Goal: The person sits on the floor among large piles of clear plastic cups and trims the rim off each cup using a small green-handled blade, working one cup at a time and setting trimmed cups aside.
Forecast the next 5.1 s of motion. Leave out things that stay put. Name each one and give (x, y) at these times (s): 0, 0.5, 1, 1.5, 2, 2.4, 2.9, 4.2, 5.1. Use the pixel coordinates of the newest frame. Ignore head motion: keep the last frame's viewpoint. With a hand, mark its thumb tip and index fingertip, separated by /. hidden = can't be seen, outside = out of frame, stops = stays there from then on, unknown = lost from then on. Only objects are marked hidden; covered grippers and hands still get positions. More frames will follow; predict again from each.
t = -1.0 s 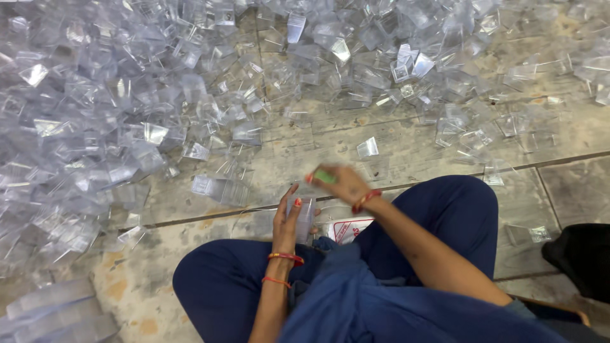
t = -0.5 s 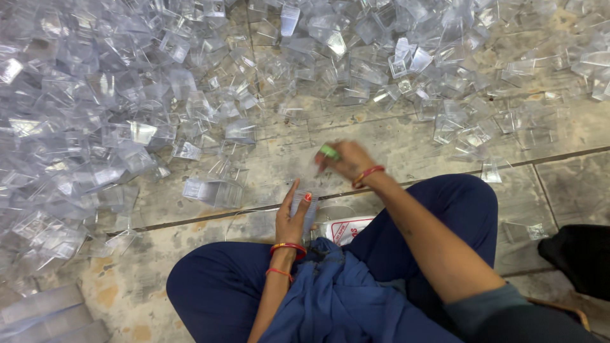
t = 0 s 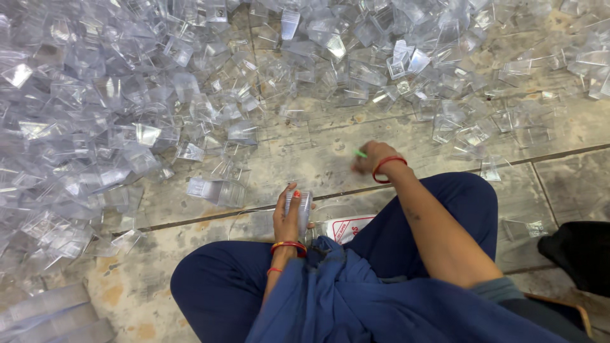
green-handled blade: (361, 154) (357, 153) (332, 118) (343, 111) (338, 106) (342, 90) (362, 92) (343, 107) (337, 123)
stack of clear plastic cups: (299, 212) (307, 211) (325, 180) (317, 171) (315, 169) (312, 173) (310, 171) (316, 167) (309, 157)
left hand: (297, 194)/(295, 183) (307, 194)/(301, 180) (329, 171)/(324, 161) (318, 158)/(316, 147) (316, 158)/(311, 144) (313, 155)/(311, 146) (311, 156)/(308, 143) (315, 153)/(310, 138) (313, 153)/(294, 133)
right hand: (349, 160)/(354, 152) (336, 144)/(331, 145) (314, 119)/(314, 123) (324, 114)/(322, 116) (328, 111)/(327, 108) (334, 98)/(341, 93) (356, 99)/(364, 95) (324, 113)/(324, 111) (332, 140)/(336, 140)

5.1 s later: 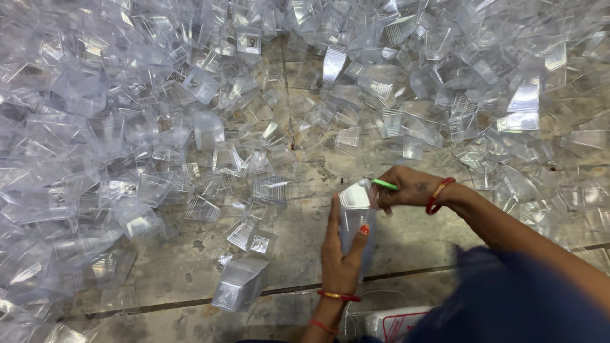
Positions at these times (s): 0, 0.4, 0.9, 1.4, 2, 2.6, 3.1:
green-handled blade: (383, 184) (384, 174) (359, 145) (370, 182) (277, 195) (341, 173) (404, 184)
stack of clear plastic cups: (357, 232) (360, 230) (342, 233) (350, 235) (368, 252) (373, 242) (369, 241)
left hand: (366, 229)/(337, 197) (367, 227)/(344, 197) (349, 219)/(325, 194) (358, 223)/(329, 195) (372, 232)/(351, 204) (379, 238)/(357, 207) (378, 245)/(354, 204)
right hand: (377, 203)/(380, 203) (382, 192)/(358, 181) (338, 160)/(339, 155) (363, 190)/(362, 199) (273, 205)/(273, 198) (331, 201)/(322, 163) (391, 189)/(392, 205)

